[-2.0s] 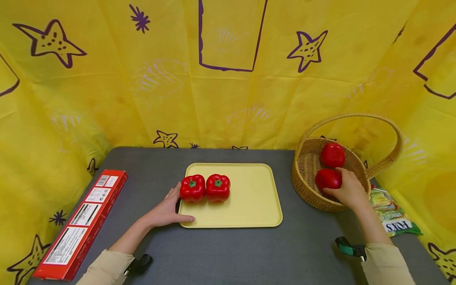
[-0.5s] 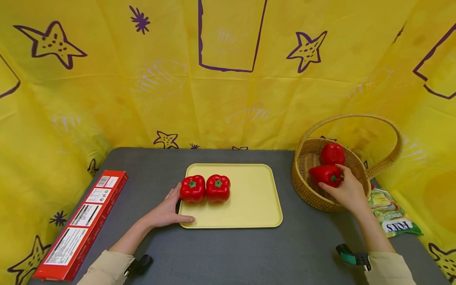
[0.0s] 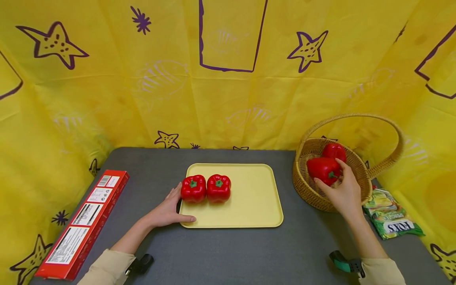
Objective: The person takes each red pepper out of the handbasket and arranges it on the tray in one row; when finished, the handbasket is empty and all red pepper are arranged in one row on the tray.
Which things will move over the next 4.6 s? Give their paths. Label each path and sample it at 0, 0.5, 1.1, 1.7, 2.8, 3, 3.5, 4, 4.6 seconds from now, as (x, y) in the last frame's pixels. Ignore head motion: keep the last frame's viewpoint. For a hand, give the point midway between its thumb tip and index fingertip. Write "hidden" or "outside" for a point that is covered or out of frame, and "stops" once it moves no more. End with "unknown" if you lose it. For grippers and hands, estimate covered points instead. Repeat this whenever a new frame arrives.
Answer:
red bell pepper: (323, 169) (320, 167) (304, 167) (281, 176) (256, 188) (253, 189) (248, 189) (243, 189) (243, 189)
right hand: (326, 170) (322, 168) (305, 169) (283, 177) (254, 190) (251, 190) (246, 190) (241, 190) (241, 189)

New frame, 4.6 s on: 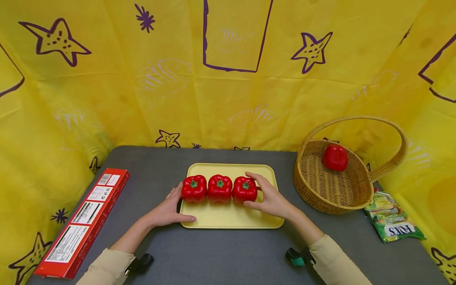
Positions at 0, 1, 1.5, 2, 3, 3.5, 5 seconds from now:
red bell pepper: (335, 158) (335, 158) (335, 158) (335, 158) (335, 158) (334, 158) (322, 166)
right hand: (243, 189) (278, 173) (299, 165) (316, 159) (330, 146) (335, 150) (326, 156)

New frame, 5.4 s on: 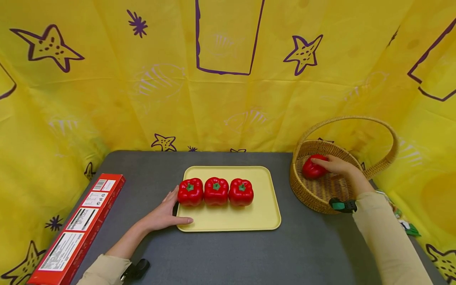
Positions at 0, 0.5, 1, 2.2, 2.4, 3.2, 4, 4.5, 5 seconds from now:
red bell pepper: (315, 167) (311, 170) (309, 172) (315, 169) (316, 168) (314, 167) (295, 172) (279, 181) (271, 188)
right hand: (317, 161) (314, 163) (309, 165) (317, 165) (318, 165) (313, 165) (292, 170) (274, 180) (265, 187)

